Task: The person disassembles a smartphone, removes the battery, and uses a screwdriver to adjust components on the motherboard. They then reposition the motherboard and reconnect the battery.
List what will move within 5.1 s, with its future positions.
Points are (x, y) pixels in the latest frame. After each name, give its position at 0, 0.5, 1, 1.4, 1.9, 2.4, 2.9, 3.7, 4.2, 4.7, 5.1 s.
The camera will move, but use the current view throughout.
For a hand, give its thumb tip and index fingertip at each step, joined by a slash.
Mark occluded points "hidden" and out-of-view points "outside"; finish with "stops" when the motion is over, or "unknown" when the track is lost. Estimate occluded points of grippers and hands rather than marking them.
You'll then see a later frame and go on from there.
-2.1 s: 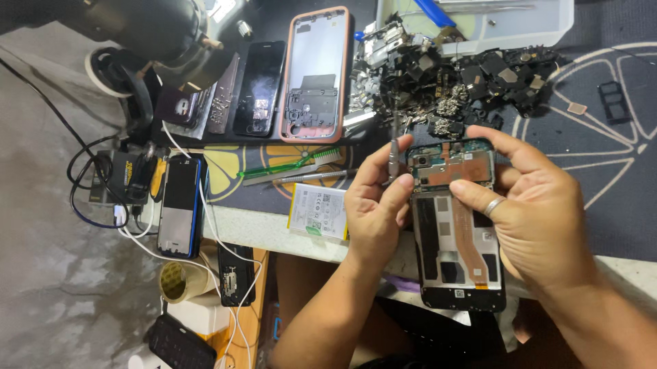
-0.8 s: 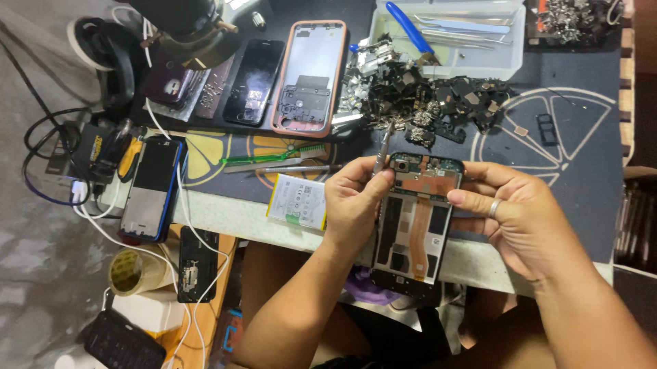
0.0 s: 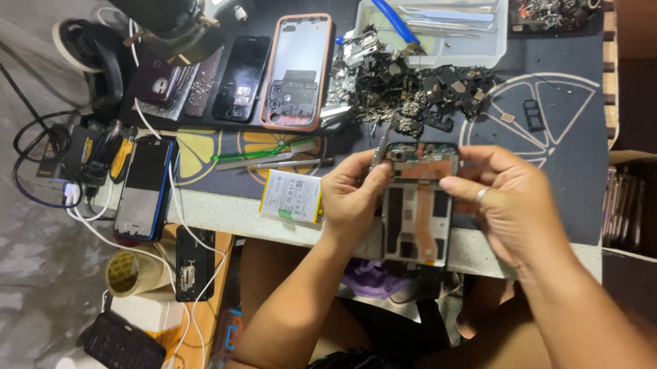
opened smartphone with exposed motherboard: (419, 210) (493, 226) (440, 241) (427, 220) (414, 228) (417, 225) (414, 226) (424, 232) stops
silver screwdriver with red cap: (379, 152) (282, 212) (304, 232) (309, 233) (352, 260) (370, 252) (367, 241) (382, 256) stops
left hand: (385, 166)/(387, 152) (306, 204)/(301, 196) (313, 221)/(306, 204) (317, 221)/(308, 201) (345, 234)/(350, 211) (348, 236)/(358, 216) (354, 228)/(356, 204) (362, 241)/(378, 215) (361, 240)/(380, 214) (365, 241)/(382, 214) (364, 237)/(383, 209)
right hand: (452, 181)/(456, 153) (497, 186)/(487, 161) (408, 213)/(397, 190) (386, 206)/(376, 176) (384, 215)/(395, 196) (394, 240)/(398, 200) (400, 247)/(400, 206) (423, 243)/(427, 208) (429, 242)/(434, 205) (415, 241)/(395, 201) (413, 241)/(392, 198)

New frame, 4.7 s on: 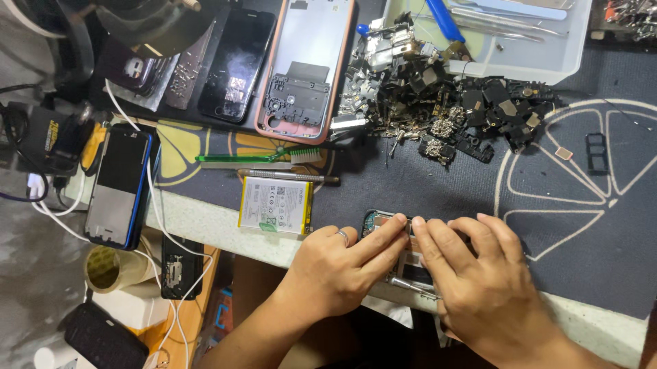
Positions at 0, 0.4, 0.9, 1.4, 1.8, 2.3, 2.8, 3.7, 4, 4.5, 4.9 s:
silver screwdriver with red cap: (401, 283) (402, 284) (401, 286) (402, 287) (400, 292) (399, 292) (395, 295) stops
left hand: (379, 261)/(402, 233) (378, 258)/(404, 228) (380, 259)/(405, 229) (378, 258)/(404, 229) (384, 257)/(397, 235) (378, 262)/(389, 236) (378, 263)/(386, 237) (375, 263)/(391, 235) (375, 263)/(392, 235) (378, 261)/(387, 246) (379, 260)/(384, 249)
right hand: (438, 270)/(420, 221) (436, 270)/(417, 218) (430, 266)/(417, 217) (434, 266)/(416, 217) (430, 266)/(417, 217) (430, 268)/(409, 220) (416, 272)/(403, 219) (422, 271)/(403, 223) (417, 268)/(403, 225) stops

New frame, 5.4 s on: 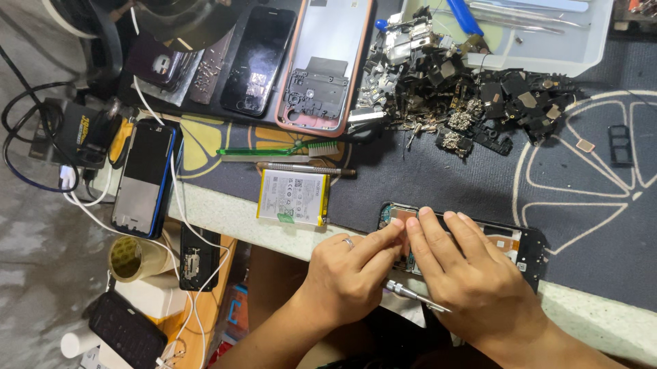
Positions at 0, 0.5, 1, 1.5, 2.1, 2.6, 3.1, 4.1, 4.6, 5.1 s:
silver screwdriver with red cap: (403, 291) (403, 291) (366, 269) (385, 259) (386, 260) (387, 258) (346, 260) (373, 190) (368, 190) (367, 187)
left hand: (386, 254)/(399, 243) (387, 257)/(401, 242) (355, 235)/(366, 215) (363, 229)/(380, 200) (364, 231)/(382, 205) (362, 230)/(381, 204) (348, 224)/(352, 201) (367, 212)/(374, 195) (379, 214)/(384, 196) (388, 210)/(382, 196)
right hand: (427, 258)/(415, 215) (418, 251)/(417, 216) (404, 245)/(411, 219) (409, 246)/(408, 221) (410, 244)/(407, 223) (419, 250)/(406, 224) (416, 246)/(403, 222) (415, 247)/(403, 219) (413, 250)/(401, 220) (410, 252)/(400, 217)

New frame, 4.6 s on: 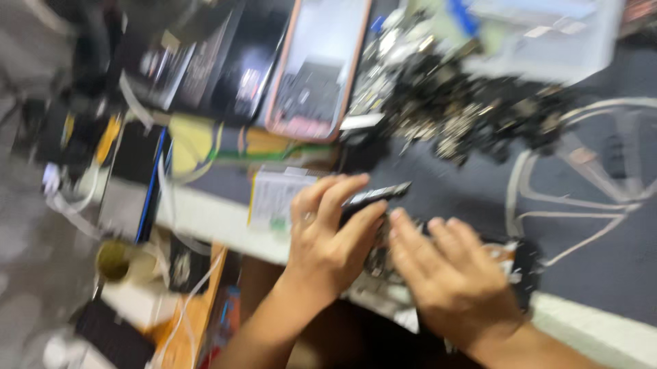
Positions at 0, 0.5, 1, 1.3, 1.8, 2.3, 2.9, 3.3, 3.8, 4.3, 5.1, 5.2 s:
left hand: (376, 223)/(382, 205) (385, 220)/(379, 205) (385, 224)/(386, 210) (385, 225)/(390, 209) (379, 228)/(384, 207) (380, 226)/(385, 207) (381, 226)/(384, 208) (345, 221)/(347, 207) (326, 228)/(320, 215) (222, 195)/(219, 187) (248, 181)/(255, 162) (245, 181)/(252, 162)

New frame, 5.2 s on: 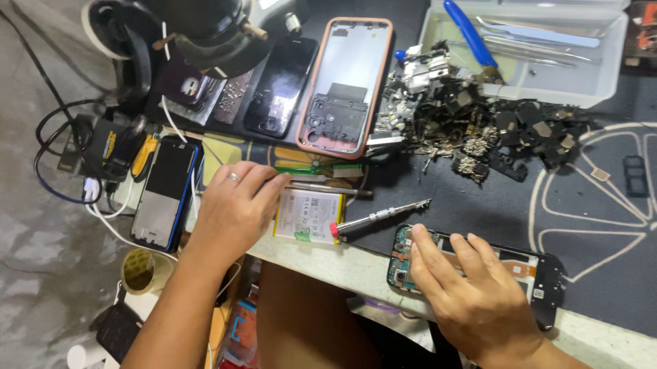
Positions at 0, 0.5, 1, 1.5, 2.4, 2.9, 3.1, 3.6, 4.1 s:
metal tweezers: (287, 176) (281, 177) (282, 178) (278, 188) (368, 235) stops
left hand: (274, 195)/(283, 176) (266, 189)/(277, 170) (260, 189)/(269, 174) (279, 202)/(284, 178) (351, 245)/(353, 232) (341, 261)/(355, 242) (341, 261)/(353, 242) (341, 255)/(353, 237) (346, 253)/(356, 237)

